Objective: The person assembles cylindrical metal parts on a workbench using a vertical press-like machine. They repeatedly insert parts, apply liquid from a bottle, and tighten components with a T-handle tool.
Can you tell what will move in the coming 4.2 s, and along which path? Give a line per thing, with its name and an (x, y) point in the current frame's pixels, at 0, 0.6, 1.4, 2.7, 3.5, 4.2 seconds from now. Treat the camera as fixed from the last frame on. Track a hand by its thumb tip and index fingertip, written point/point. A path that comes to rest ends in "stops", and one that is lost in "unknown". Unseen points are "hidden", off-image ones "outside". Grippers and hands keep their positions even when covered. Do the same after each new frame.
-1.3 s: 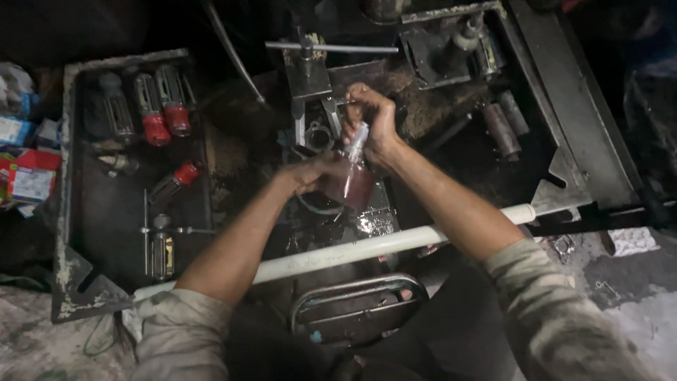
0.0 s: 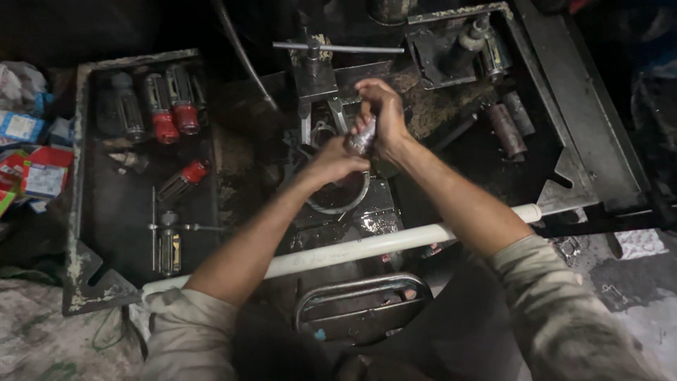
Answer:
reddish-brown bottle with silver neck: (358, 148) (357, 161) (364, 146) (354, 148) (355, 168) (356, 173)
left hand: (366, 165)/(361, 156) (375, 169)/(369, 155) (379, 166)/(358, 134) (363, 168)/(359, 161) (364, 175)/(364, 148) (356, 179)/(376, 168)
right hand: (366, 92)/(359, 88) (371, 95)/(367, 88) (386, 81)/(375, 82) (378, 79)/(368, 78) (354, 98)/(347, 88) (350, 106)/(346, 99)

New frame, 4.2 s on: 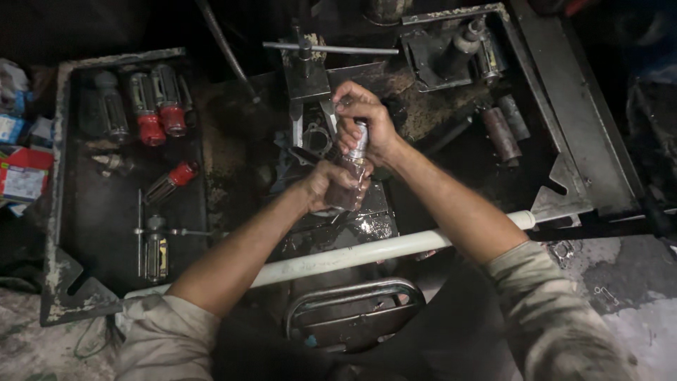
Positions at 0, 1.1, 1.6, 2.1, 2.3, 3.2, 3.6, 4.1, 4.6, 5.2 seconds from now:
reddish-brown bottle with silver neck: (348, 178) (352, 166) (346, 149) (358, 175) (354, 177) (352, 189) (351, 175) (345, 180) (347, 166) (353, 150)
left hand: (347, 184)/(369, 173) (368, 181)/(364, 153) (354, 166)/(341, 145) (361, 191)/(380, 177) (355, 189)/(375, 177) (342, 197)/(364, 187) (362, 189)/(370, 167) (349, 191)/(371, 177) (365, 179)/(365, 162) (366, 175)/(360, 154)
right hand: (342, 109)/(338, 102) (344, 104)/(346, 90) (354, 98)/(355, 88) (373, 89)/(354, 101) (363, 87)/(348, 95) (384, 89)/(348, 103) (369, 82)/(346, 92) (368, 84)/(344, 94) (355, 75)/(347, 94) (360, 68)/(355, 85)

